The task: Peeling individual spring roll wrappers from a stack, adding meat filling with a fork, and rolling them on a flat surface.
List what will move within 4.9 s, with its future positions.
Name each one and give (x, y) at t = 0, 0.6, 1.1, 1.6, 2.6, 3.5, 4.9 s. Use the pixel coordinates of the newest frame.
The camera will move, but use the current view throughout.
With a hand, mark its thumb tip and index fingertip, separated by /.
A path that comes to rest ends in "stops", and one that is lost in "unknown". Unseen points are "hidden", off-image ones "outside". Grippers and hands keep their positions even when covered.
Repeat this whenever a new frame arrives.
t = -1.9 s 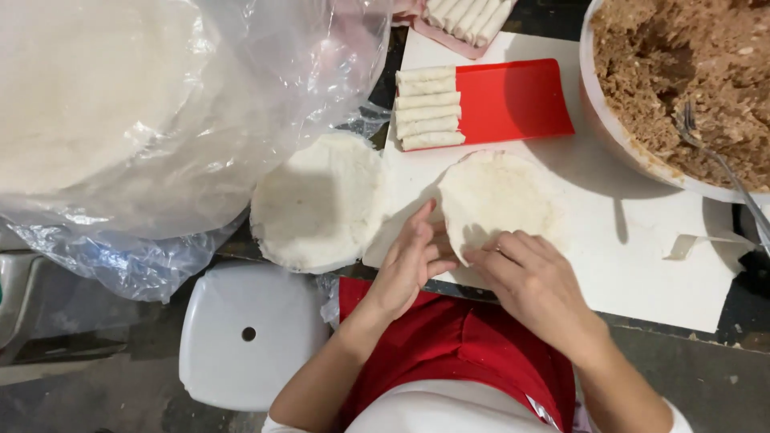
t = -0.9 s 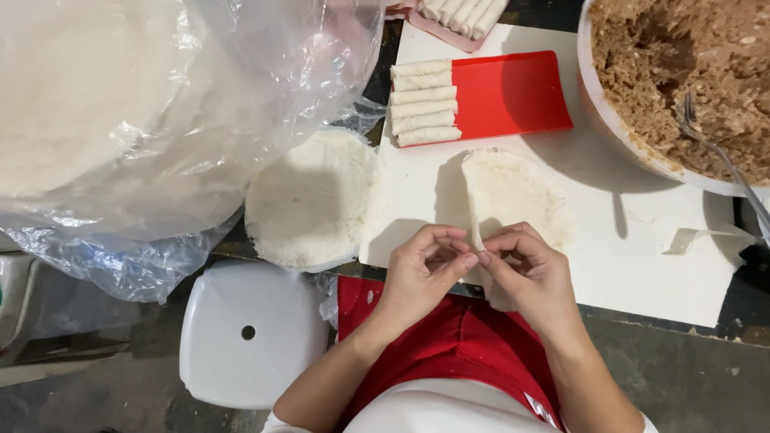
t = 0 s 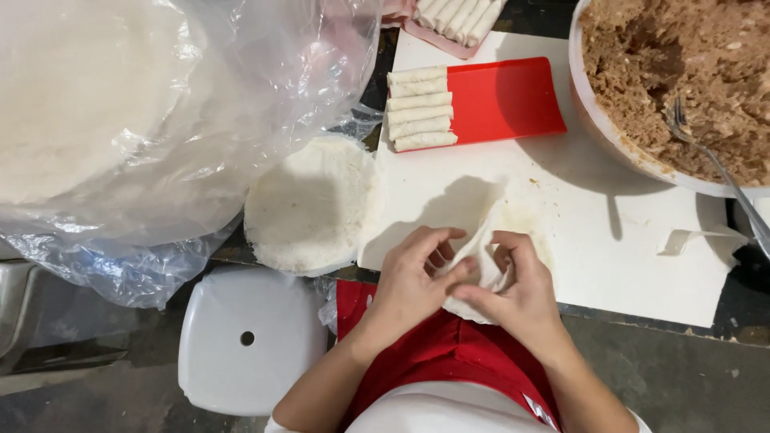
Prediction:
thin round wrapper for one spring roll: (496, 255) (506, 270) (531, 244) (561, 233) (504, 241) (498, 249) (498, 249)
thin round wrapper: hidden (466, 288) (466, 259) (361, 210) (321, 208) stops
metal fork: (718, 165) (718, 165) (718, 165) (718, 165) (718, 165) (718, 165) (749, 157)
left hand: (476, 262)/(463, 235) (457, 263)/(449, 269) (439, 255)/(432, 251) (313, 202)/(305, 209) (485, 312)/(488, 271) (494, 289)/(500, 292) (482, 274)/(490, 289)
right hand: (451, 294)/(489, 238) (529, 239)/(524, 239) (556, 228)/(567, 232) (605, 220)/(629, 228) (764, 287)/outside (512, 244)/(504, 191) outside

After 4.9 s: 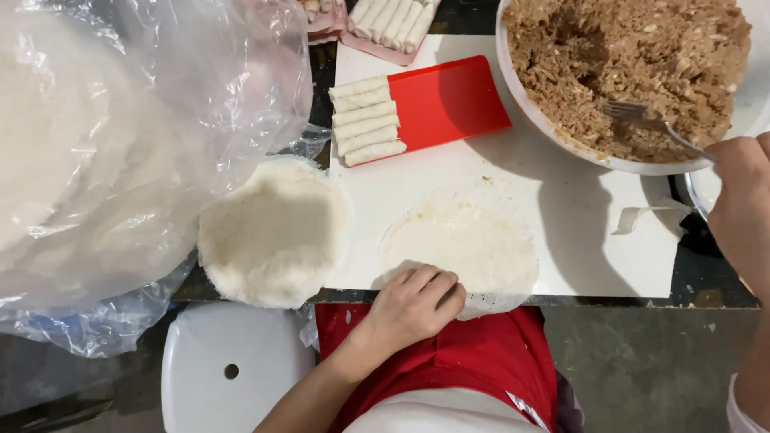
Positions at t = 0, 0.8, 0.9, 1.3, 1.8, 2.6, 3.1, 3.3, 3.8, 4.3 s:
thin round wrapper for one spring roll: (461, 249) (461, 249) (461, 249) (461, 249) (461, 249) (458, 257) (462, 250) (471, 236) (460, 250) (471, 243)
metal fork: (674, 133) (631, 169) (580, 206) (544, 273) (498, 275) (503, 263) (603, 187) (658, 145) stops
portion of brown meat filling: hidden (582, 144) (526, 197) (457, 265) (456, 271) (458, 277) (470, 276) hidden hidden hidden
left hand: (446, 277)/(455, 291) (449, 274)/(453, 290) (455, 276)/(459, 289) (447, 278)/(441, 269) (434, 267)/(441, 262) (461, 304)/(453, 311) (465, 281)/(457, 283) (467, 225)/(452, 216) (457, 282)/(448, 277) (441, 285)/(442, 278)
right hand: (719, 168)/(720, 147) (657, 183)/(641, 163) (627, 230)/(600, 207) (598, 303)/(552, 269) (546, 285)/(502, 268) (579, 290)/(514, 259) unknown

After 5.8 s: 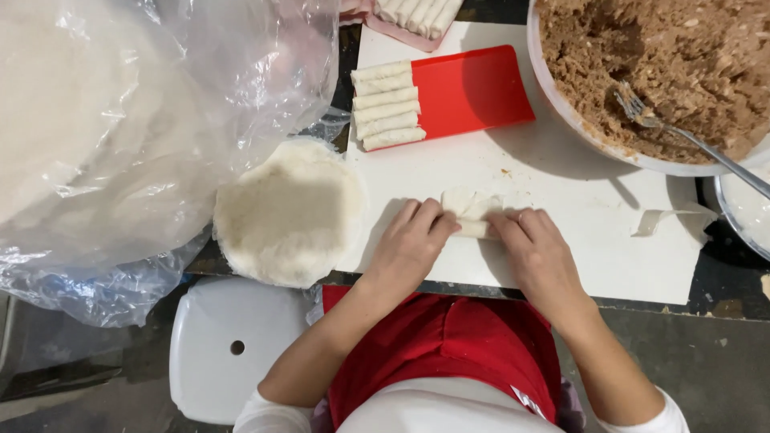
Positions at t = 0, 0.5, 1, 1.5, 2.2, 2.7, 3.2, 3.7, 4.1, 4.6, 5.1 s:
thin round wrapper for one spring roll: (473, 220) (479, 206) (471, 194) (455, 127) stops
small stack of round wrappers: (289, 214) (289, 214) (289, 214) (289, 214) (303, 233) (430, 236) (422, 233) (318, 235) stops
thin round wrapper: hidden hidden hidden hidden hidden (447, 224) (452, 216) (432, 230) (435, 237) (439, 249) (449, 245)
left hand: (456, 228)/(451, 225) (449, 207)/(458, 203) (446, 202)/(453, 188) (392, 155)/(381, 135) (400, 363)/(417, 288) (391, 261)/(399, 232) (410, 281)/(385, 225) (419, 291)/(402, 274) (409, 291)/(400, 274) (410, 304)/(398, 276) (400, 303)/(395, 280)
right hand: (501, 235)/(490, 224) (511, 212)/(497, 202) (508, 207)/(492, 195) (484, 120)/(472, 112) (367, 232)/(357, 228) (445, 316)/(441, 284) (467, 283)/(469, 283) (443, 289)/(442, 289) (422, 295)/(427, 281) (421, 294)/(422, 294) (454, 265)/(454, 268)

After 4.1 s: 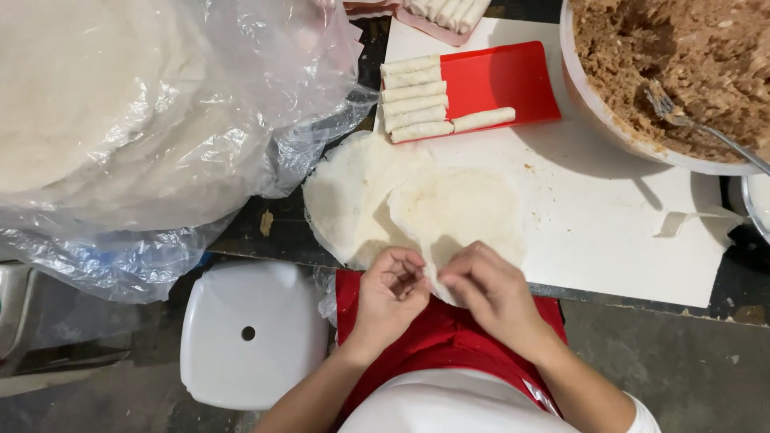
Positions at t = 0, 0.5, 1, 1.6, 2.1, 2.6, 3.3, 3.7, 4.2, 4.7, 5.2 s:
thin round wrapper: (457, 226) (461, 237) (471, 234) (469, 248) (486, 239) (488, 245) (497, 252) (520, 245) (521, 284) (492, 224) (500, 232)
thin torn wrapper: hidden hidden (443, 278) (437, 271) (452, 259) (459, 260) (465, 260) (472, 255) (478, 279) (423, 228) (390, 208)
left hand: (427, 279)/(420, 262) (428, 291)/(418, 263) (419, 290)/(415, 267) (426, 268)/(420, 274) (440, 270)/(430, 254) (469, 272)/(452, 236) (452, 248)/(450, 232) (441, 241)/(445, 233) (461, 241)/(464, 232) (393, 194)/(389, 178) (350, 173)/(349, 171)
right hand: (443, 281)/(447, 268) (443, 280)/(442, 280) (476, 253)/(475, 257) (464, 245)/(467, 246) (486, 252)/(477, 243) (504, 245)/(510, 236) (528, 227)/(525, 219) (549, 223)/(548, 211) (527, 248)/(529, 234) (539, 213)/(552, 219) (549, 202)/(565, 199)

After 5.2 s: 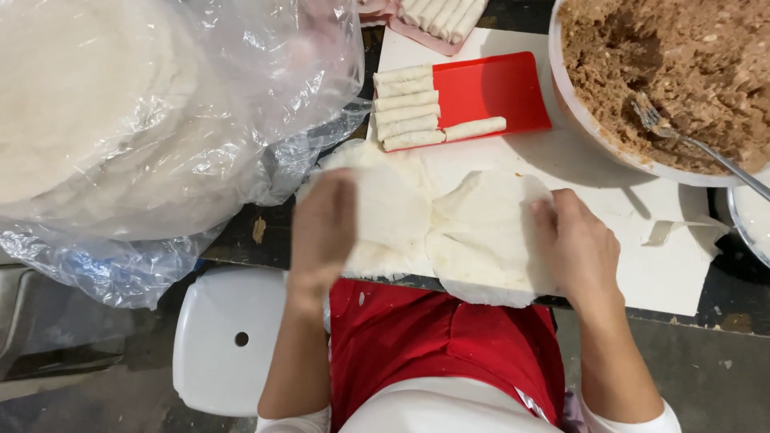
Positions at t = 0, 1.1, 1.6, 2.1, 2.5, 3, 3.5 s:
small stack of round wrappers: (363, 204) (352, 208) (338, 200) stops
thin round wrapper: (493, 237) (487, 245) (531, 238) (501, 243) (495, 252) stops
thin torn wrapper: (383, 214) (354, 184) (332, 175) stops
left hand: (343, 178)/(342, 176) (412, 214)/(415, 209) (489, 316)/(498, 254) (477, 273)/(486, 285) (477, 281)/(492, 290) (479, 290)/(483, 288) (484, 277)/(488, 281)
right hand: (541, 208)/(558, 205) (532, 238)/(534, 225) unknown

